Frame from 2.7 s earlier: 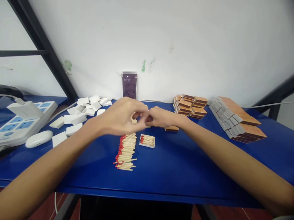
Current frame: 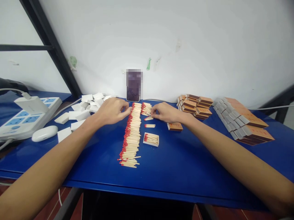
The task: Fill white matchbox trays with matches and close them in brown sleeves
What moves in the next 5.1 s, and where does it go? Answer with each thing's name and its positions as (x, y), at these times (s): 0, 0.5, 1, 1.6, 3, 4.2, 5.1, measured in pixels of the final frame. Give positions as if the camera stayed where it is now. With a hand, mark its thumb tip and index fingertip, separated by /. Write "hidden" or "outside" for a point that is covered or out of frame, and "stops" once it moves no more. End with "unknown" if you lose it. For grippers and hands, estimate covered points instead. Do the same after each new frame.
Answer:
small bunch of red-tipped matches: (150, 126) (150, 126) (150, 126) (150, 126) (151, 126) (154, 128) (151, 134)
left hand: (130, 109)/(123, 114) (131, 109)/(123, 114) (131, 110)/(123, 114) (131, 110)/(123, 115) (150, 141)/(145, 133) (150, 142)/(144, 133) (149, 142)/(146, 133)
right hand: (154, 116)/(153, 118) (150, 113)/(149, 116) (152, 118)/(152, 120) (150, 119)/(153, 122) (153, 128)/(152, 126) (159, 131)/(159, 131) (155, 134)/(152, 135)

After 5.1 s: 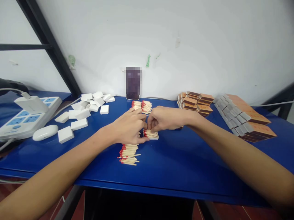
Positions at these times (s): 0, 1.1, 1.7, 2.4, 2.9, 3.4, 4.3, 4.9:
right hand: (155, 131)/(152, 133) (154, 132)/(155, 133) (151, 133)/(153, 133) (151, 137)/(153, 133) (152, 134)/(155, 132) (156, 133)/(155, 131) (152, 114)/(152, 117) (149, 113)/(147, 115)

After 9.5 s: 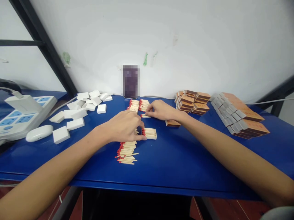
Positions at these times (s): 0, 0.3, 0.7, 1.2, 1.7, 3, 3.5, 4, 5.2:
small bunch of red-tipped matches: (146, 116) (146, 116) (147, 119) (150, 120) (151, 123) (152, 124) (149, 127) (151, 123) (148, 129)
right hand: (147, 114)/(148, 117) (147, 117)/(147, 117) (148, 121)/(150, 120) (152, 122)/(153, 123) (154, 122)/(155, 124) (154, 123)/(152, 124) (149, 129)/(149, 128) (153, 126)/(154, 123) (148, 130)/(150, 129)

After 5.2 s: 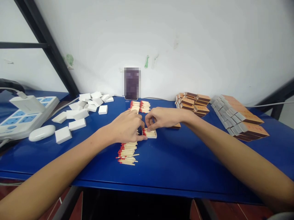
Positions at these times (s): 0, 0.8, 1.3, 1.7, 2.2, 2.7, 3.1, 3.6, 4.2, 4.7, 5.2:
white matchbox tray: (150, 134) (150, 134) (151, 133) (151, 133) (153, 133) (153, 133) (152, 133) (152, 133) (154, 132) (154, 133) (157, 136)
brown matchbox sleeve: (175, 126) (175, 126) (175, 126) (175, 126) (175, 126) (175, 126) (175, 126) (175, 126) (174, 124) (168, 134) (166, 136)
left hand: (147, 138)/(142, 131) (146, 138)/(145, 131) (149, 138)/(147, 131) (149, 137)/(148, 131) (150, 137)/(147, 131) (150, 136)/(146, 132) (151, 137)/(146, 132) (150, 135)/(145, 133) (151, 134)/(146, 131) (151, 135)/(153, 131) (156, 140)/(159, 135)
right hand: (149, 131)/(151, 130) (151, 138)/(153, 133) (155, 134)/(150, 129) (158, 138)/(152, 131) (160, 139)/(150, 132) (160, 139)/(149, 134) (159, 139)/(149, 134) (166, 143)/(150, 134) (175, 129)/(167, 119) (167, 139)/(161, 127) (163, 143)/(159, 133)

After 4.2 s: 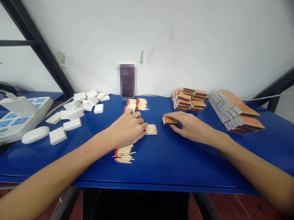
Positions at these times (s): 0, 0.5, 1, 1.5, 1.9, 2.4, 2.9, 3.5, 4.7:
white matchbox tray: (150, 130) (150, 130) (154, 133) (156, 125) (155, 124) (153, 125) hidden hidden hidden
brown matchbox sleeve: (170, 120) (164, 130) (161, 133) (167, 126) (166, 127) (163, 128) (164, 131) (166, 132) (280, 112)
left hand: (147, 131)/(142, 129) (148, 133)/(149, 129) (153, 138)/(156, 133) (159, 119)/(159, 118) (156, 119)/(158, 119) (154, 118)/(157, 121) (155, 121)/(157, 123) (156, 122)/(151, 137) (157, 121)/(142, 131)
right hand: (171, 125)/(163, 116) (164, 136)/(158, 124) (160, 140)/(155, 130) (165, 133)/(162, 122) (161, 135)/(159, 123) (159, 135)/(159, 124) (157, 137)/(159, 126) (159, 138)/(160, 127) (276, 118)/(275, 110)

